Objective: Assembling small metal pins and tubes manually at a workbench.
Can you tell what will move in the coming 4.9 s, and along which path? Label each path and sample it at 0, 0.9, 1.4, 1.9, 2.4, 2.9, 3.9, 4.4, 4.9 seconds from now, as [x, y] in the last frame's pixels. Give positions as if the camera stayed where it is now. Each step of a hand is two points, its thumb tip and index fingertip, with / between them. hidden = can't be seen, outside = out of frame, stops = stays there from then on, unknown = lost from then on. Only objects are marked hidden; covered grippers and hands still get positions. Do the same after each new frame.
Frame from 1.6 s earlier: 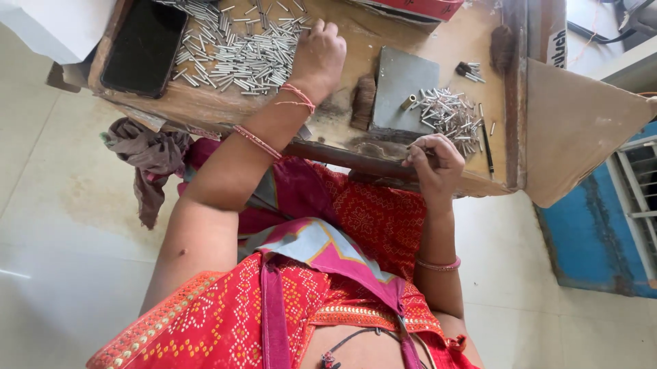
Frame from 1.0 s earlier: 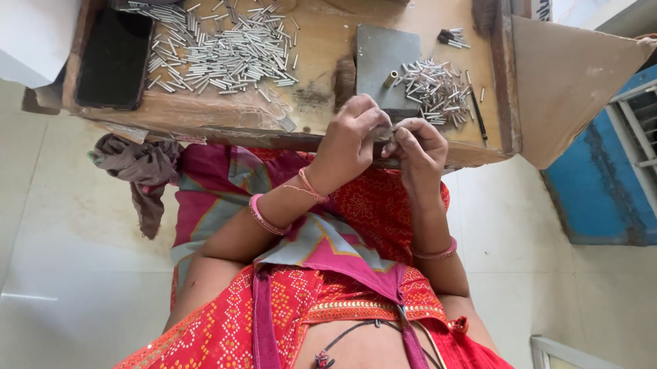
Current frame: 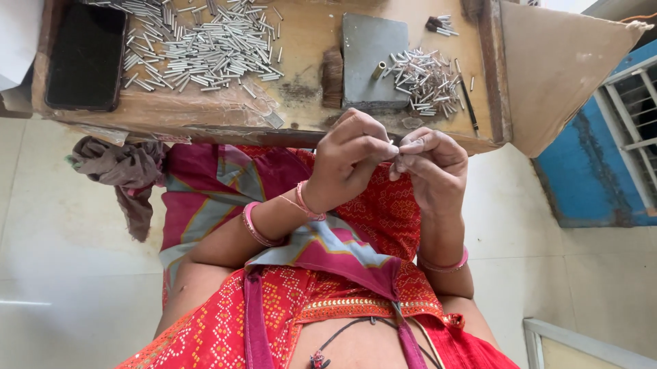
small silver metal tube: [396, 153] [392, 152] [400, 158] [403, 162] [403, 165] [395, 91] hidden hidden hidden
small tuft of brown bristles: hidden hidden hidden hidden hidden hidden hidden [351, 63] [369, 103]
left hand: [387, 154]/[390, 146] [388, 159]/[380, 153] [391, 157]/[386, 157] [396, 166]/[389, 162] [400, 164]/[387, 167] [360, 77]/[355, 61] [332, 62]/[332, 56] [336, 72]/[334, 62] [367, 104]/[361, 100]
right hand: [408, 158]/[407, 150] [396, 156]/[400, 147] [402, 159]/[408, 147] [403, 164]/[413, 159] [402, 167]/[410, 162] [405, 96]/[407, 89] [346, 78]/[347, 71] [364, 65]/[363, 62] [371, 117]/[371, 106]

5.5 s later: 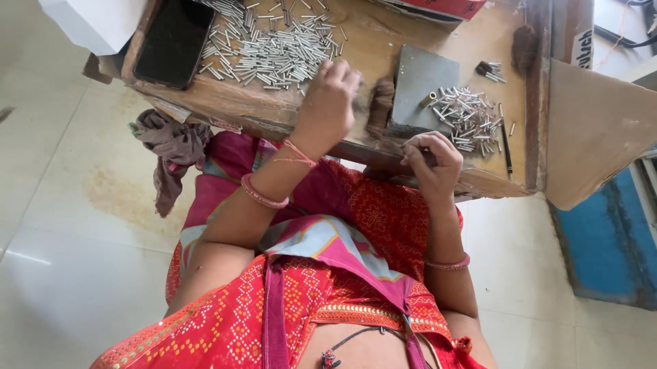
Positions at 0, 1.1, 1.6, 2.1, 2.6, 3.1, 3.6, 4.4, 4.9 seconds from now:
small tuft of brown bristles: [403, 148] [403, 142] [409, 133] [405, 121] [387, 101] [391, 98] [416, 142] [412, 148] [417, 139]
left hand: [347, 99]/[355, 88] [374, 146]/[382, 129] [391, 77]/[389, 76] [377, 51]/[391, 49] [369, 103]/[380, 92] [382, 101]/[383, 94] [412, 144]/[411, 135] [373, 125]/[380, 115] [370, 107]/[379, 96]
right hand: [407, 149]/[408, 146] [411, 145]/[413, 140] [421, 131]/[421, 127] [412, 122]/[413, 119] [393, 111]/[394, 107] [399, 99]/[402, 92] [417, 145]/[412, 144] [417, 151]/[420, 145] [423, 139]/[424, 139]

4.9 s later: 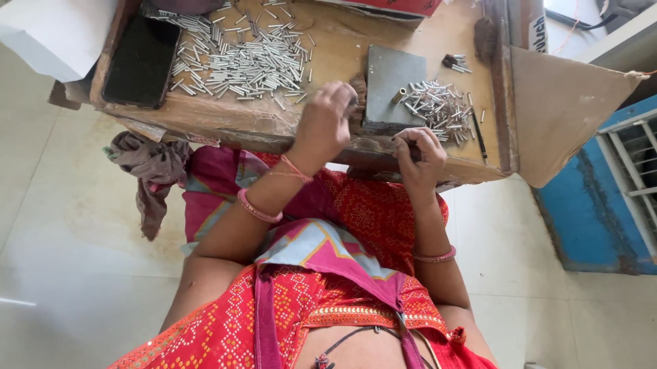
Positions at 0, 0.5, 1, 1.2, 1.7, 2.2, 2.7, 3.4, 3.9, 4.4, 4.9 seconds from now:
small tuft of brown bristles: [393, 138] [403, 162] [406, 172] [407, 175] [411, 185] hidden hidden hidden hidden hidden hidden
left hand: [344, 110]/[351, 99] [395, 166]/[403, 155] [404, 198]/[412, 180] [401, 200]/[410, 193] [400, 187]/[393, 181] [400, 189]/[392, 185] [398, 192]/[392, 187] [403, 192]/[399, 190] [405, 196]/[397, 190] [404, 199]/[395, 202] [404, 204]/[394, 199]
right hand: [399, 137]/[400, 137] [414, 164]/[409, 163] [417, 196]/[411, 184] [414, 204]/[413, 193] [420, 189]/[420, 186] [411, 188]/[413, 187] [405, 193]/[415, 173] [412, 194]/[421, 184] [411, 194]/[418, 190] [410, 203]/[419, 201] [408, 203]/[417, 200]

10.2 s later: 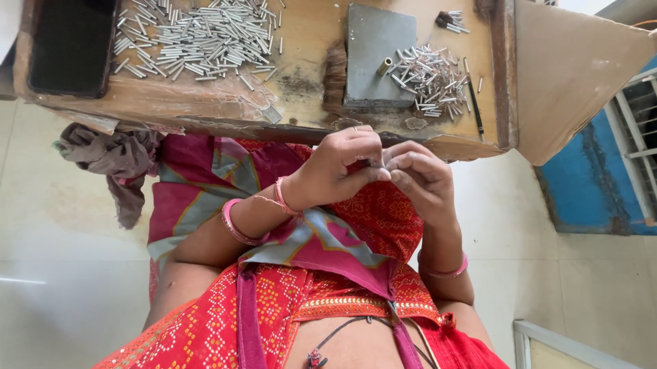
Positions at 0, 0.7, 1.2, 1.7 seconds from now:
left hand: [388, 178]/[372, 165] [332, 100]/[328, 57] [324, 85]/[332, 67] [333, 85]/[336, 71]
right hand: [391, 175]/[390, 170] [356, 101]/[355, 95] [344, 91]/[343, 85] [361, 74]/[364, 71]

